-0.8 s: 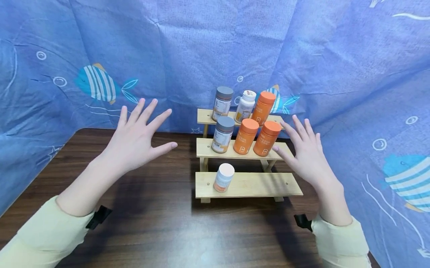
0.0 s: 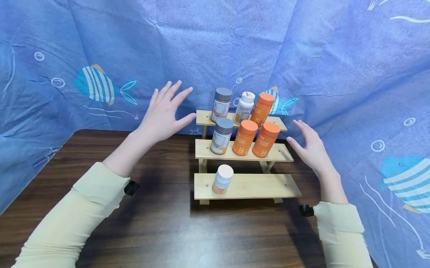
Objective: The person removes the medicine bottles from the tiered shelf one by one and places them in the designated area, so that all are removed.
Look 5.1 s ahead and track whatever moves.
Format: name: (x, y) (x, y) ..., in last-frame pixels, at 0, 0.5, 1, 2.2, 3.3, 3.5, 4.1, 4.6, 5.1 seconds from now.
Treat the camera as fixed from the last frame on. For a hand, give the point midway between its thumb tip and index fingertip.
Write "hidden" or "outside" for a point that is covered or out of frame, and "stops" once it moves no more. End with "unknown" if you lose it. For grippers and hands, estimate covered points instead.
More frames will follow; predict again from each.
gray-capped medicine bottle: (221, 105) (221, 105) (221, 105) (221, 105) (210, 105) (205, 104) (190, 103) (178, 110) (174, 119)
left hand: (193, 100) (212, 91) (224, 87) (222, 93) (211, 92) (206, 91) (188, 90) (176, 98) (172, 109)
right hand: (292, 130) (293, 135) (289, 143) (285, 149) stops

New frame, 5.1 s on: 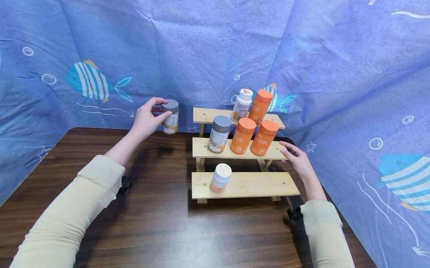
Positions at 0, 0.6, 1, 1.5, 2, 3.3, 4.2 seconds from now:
gray-capped medicine bottle: (171, 117) (172, 128) (173, 133) stops
left hand: (168, 106) (169, 119) (170, 124) (170, 128) (169, 129) (177, 112) (195, 91)

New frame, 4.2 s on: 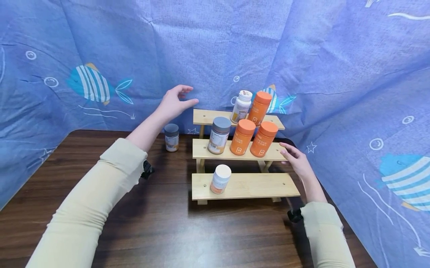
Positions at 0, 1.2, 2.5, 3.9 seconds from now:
white bottle with yellow label: (241, 106) (241, 106) (241, 106) (231, 108)
left hand: (195, 93) (230, 86) (247, 96) (235, 95)

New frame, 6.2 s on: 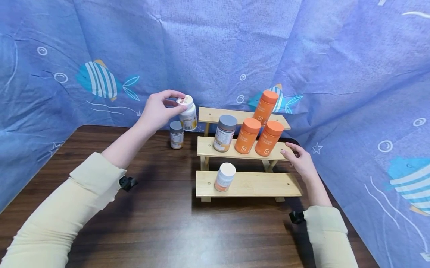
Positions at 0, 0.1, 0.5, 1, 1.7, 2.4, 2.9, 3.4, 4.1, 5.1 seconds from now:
white bottle with yellow label: (187, 113) (186, 114) (177, 117) (166, 117) (159, 123) (160, 133) stops
left hand: (185, 100) (183, 100) (173, 104) (162, 106) (154, 114) (155, 123) (155, 124) (154, 122) (153, 114) (168, 98)

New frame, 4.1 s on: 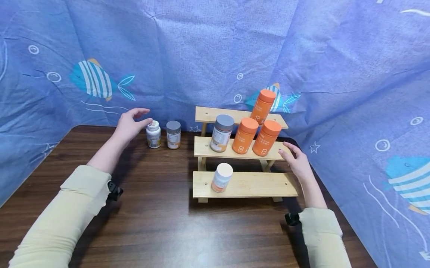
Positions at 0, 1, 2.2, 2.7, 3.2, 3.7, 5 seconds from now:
left hand: (149, 114) (164, 98) (216, 87) (244, 86) (264, 87) (269, 93) (265, 103)

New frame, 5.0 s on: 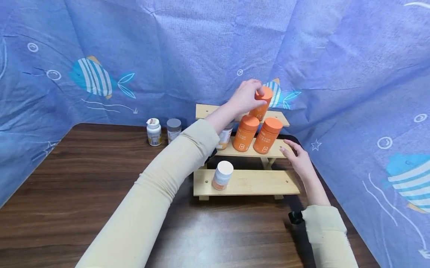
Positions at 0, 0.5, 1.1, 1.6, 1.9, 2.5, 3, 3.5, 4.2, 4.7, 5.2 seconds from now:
orange medicine bottle: (261, 103) (260, 106) (252, 92) (238, 90) (228, 89) (203, 94) (190, 103) (169, 113) (147, 127) (136, 134) (131, 132)
left hand: (265, 99) (267, 96) (260, 81) (246, 78) (236, 77) (210, 80) (193, 88) (172, 98) (148, 115) (134, 122) (128, 121)

